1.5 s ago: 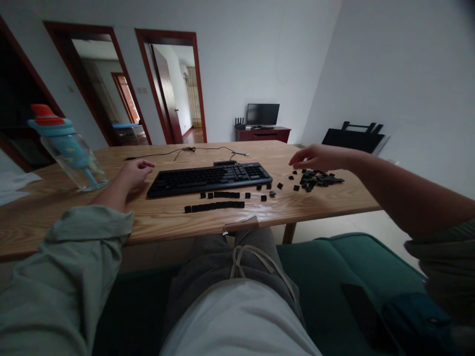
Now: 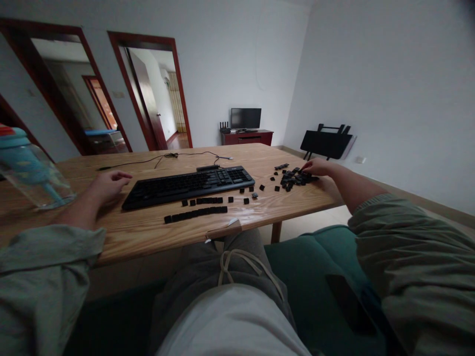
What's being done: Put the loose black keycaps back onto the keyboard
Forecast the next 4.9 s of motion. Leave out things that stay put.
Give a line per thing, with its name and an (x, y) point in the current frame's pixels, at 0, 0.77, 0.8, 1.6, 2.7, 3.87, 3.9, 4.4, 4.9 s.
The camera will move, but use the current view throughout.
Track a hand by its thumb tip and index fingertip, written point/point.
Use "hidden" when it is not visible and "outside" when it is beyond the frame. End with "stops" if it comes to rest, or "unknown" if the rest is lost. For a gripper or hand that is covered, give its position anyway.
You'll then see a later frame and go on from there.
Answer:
black keycap: hidden hidden hidden hidden (267, 180) (267, 180) (266, 178) (221, 189) (226, 197)
black keycap: (301, 170) (244, 177) (244, 177) (283, 187) (288, 200) stops
right hand: (303, 172)/(302, 174) (246, 183)/(242, 175) (246, 184)/(242, 176) (285, 188)/(285, 187) (270, 180)/(266, 181) (268, 182)/(267, 180) (266, 181)/(265, 179) (226, 192)/(225, 191) (229, 197)/(224, 196)

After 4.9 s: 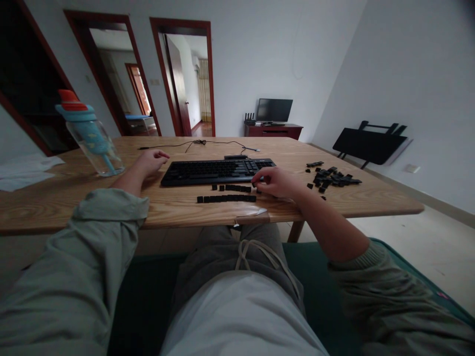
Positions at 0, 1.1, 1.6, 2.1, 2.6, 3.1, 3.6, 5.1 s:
black keycap: (215, 187) (215, 187) (215, 187) (215, 187) (214, 185) (244, 150) (242, 154) (262, 167)
left hand: (167, 160)/(168, 160) (167, 161)/(169, 160) (168, 160)/(169, 160) (194, 163)/(194, 160) (214, 188)/(212, 189) (246, 153)/(240, 159) (245, 153)/(243, 158) (170, 158)/(171, 159)
right hand: (257, 186)/(252, 185) (264, 189)/(259, 185) (303, 151)/(303, 151) (280, 274)/(270, 271) (258, 268)/(255, 269) (251, 163)/(244, 154) (246, 157)/(242, 154) (266, 169)/(263, 170)

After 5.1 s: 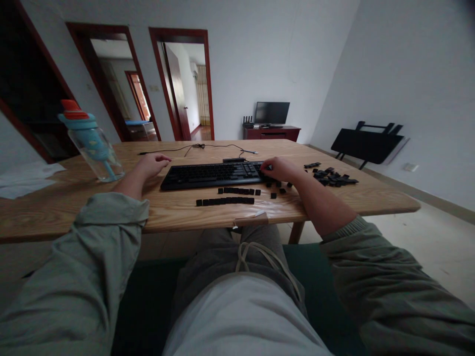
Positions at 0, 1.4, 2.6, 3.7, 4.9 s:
black keycap: (220, 191) (220, 191) (265, 171) (265, 170) hidden
right hand: (264, 172)/(261, 172) (238, 180)/(230, 177) (266, 171)/(265, 173) (269, 173)/(265, 174) (229, 192)/(224, 189)

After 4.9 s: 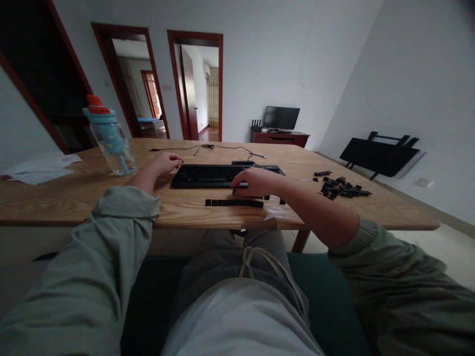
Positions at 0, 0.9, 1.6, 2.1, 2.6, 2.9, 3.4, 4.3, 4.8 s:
black keycap: (235, 192) (275, 172) (276, 171) (278, 173) (277, 174) (277, 174) (277, 174) hidden hidden
right hand: (239, 194)/(233, 191) (279, 176)/(274, 174) (280, 173)/(276, 173) (282, 175)/(277, 174) (283, 176)/(278, 177) (283, 177)/(278, 177) (284, 177)/(278, 177) (286, 174)/(279, 173) (266, 178)/(261, 176)

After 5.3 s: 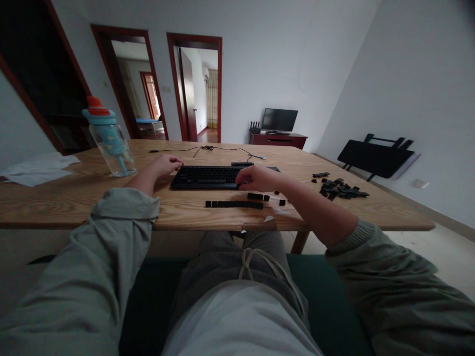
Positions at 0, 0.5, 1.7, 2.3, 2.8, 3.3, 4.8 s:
black keycap: (238, 192) (237, 190) (277, 178) (265, 170) stops
right hand: (243, 189)/(238, 187) (241, 193)/(237, 191) (281, 179)/(279, 179) (268, 172)/(265, 173) (267, 173)/(265, 175) (266, 174)/(265, 176) (271, 175)/(267, 174)

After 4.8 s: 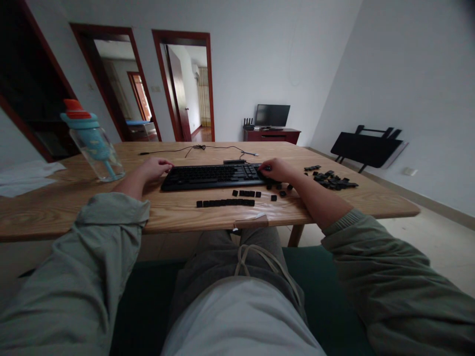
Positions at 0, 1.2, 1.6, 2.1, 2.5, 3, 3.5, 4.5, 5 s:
black keycap: (235, 193) (234, 192) (249, 163) (263, 170) (262, 170) (263, 171) (263, 171) hidden hidden
black keycap: (242, 193) (242, 193) (242, 193) (242, 193) (242, 193) (242, 193) (242, 193) (241, 192) (263, 160)
right hand: (263, 172)/(259, 171) (238, 193)/(231, 191) (250, 167)/(250, 165) (263, 171)/(264, 171) (263, 172)/(263, 171) (266, 172)/(263, 171) (267, 175)/(262, 174) (242, 192)/(240, 190) (261, 162)/(262, 161)

